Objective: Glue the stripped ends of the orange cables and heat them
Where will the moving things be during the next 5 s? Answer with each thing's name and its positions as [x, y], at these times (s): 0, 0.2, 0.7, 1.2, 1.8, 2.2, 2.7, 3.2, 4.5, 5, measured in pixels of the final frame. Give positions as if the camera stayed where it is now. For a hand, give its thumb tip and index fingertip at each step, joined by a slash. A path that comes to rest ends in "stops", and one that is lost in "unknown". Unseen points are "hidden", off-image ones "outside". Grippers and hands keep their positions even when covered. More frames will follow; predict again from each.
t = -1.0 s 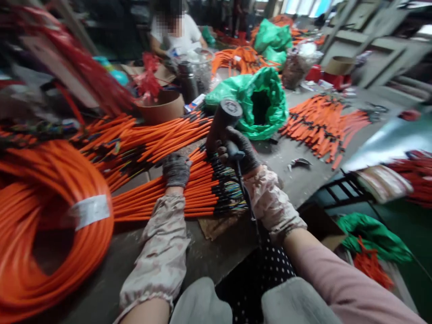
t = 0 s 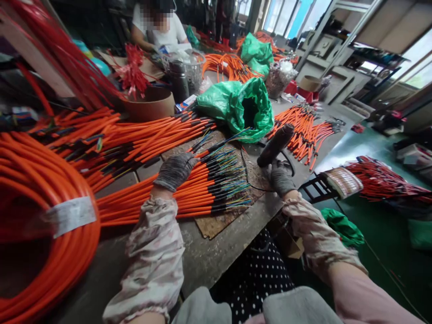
black heat gun: [273, 139] [276, 141] [276, 141] [276, 141] [276, 141] [278, 145] [268, 149] [249, 158] [236, 147] [285, 145]
left hand: [194, 161]/[197, 163] [194, 165]/[199, 166] [196, 166]/[201, 170] [197, 166]/[201, 168] [187, 165]/[188, 160] [191, 172]/[192, 168] [189, 168]/[191, 167] [155, 149]/[155, 148] [186, 163]/[184, 162] [193, 169]/[193, 168]

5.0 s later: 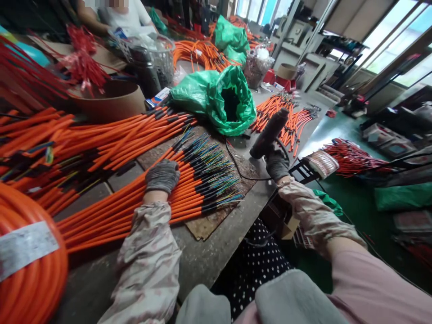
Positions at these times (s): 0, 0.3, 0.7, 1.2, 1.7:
black heat gun: [269, 135] [263, 140] [260, 137] stops
left hand: [176, 170]/[176, 169] [180, 165]/[178, 160] [187, 168]/[189, 167] [186, 169]/[188, 169] [187, 169]/[188, 173]
right hand: [267, 158]/[271, 146] [261, 162]/[262, 152] [193, 166]/[186, 159] [194, 164]/[195, 161] [199, 164]/[196, 161]

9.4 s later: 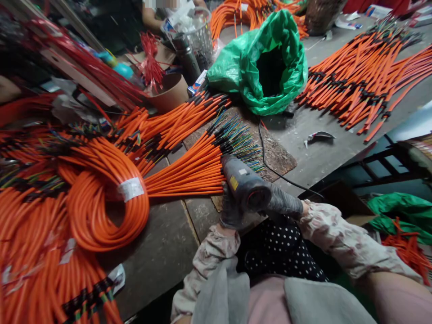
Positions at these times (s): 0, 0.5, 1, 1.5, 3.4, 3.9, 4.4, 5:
black heat gun: [261, 135] [259, 141] [258, 129] [256, 126] [272, 201] [351, 77] [346, 103] [348, 111]

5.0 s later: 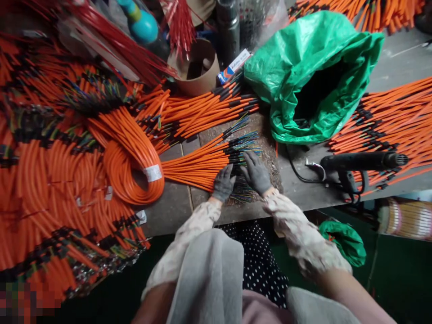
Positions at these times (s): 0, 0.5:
left hand: [232, 176]/[231, 167] [154, 187]/[144, 181]
right hand: [242, 167]/[243, 154] [230, 139]/[230, 134]

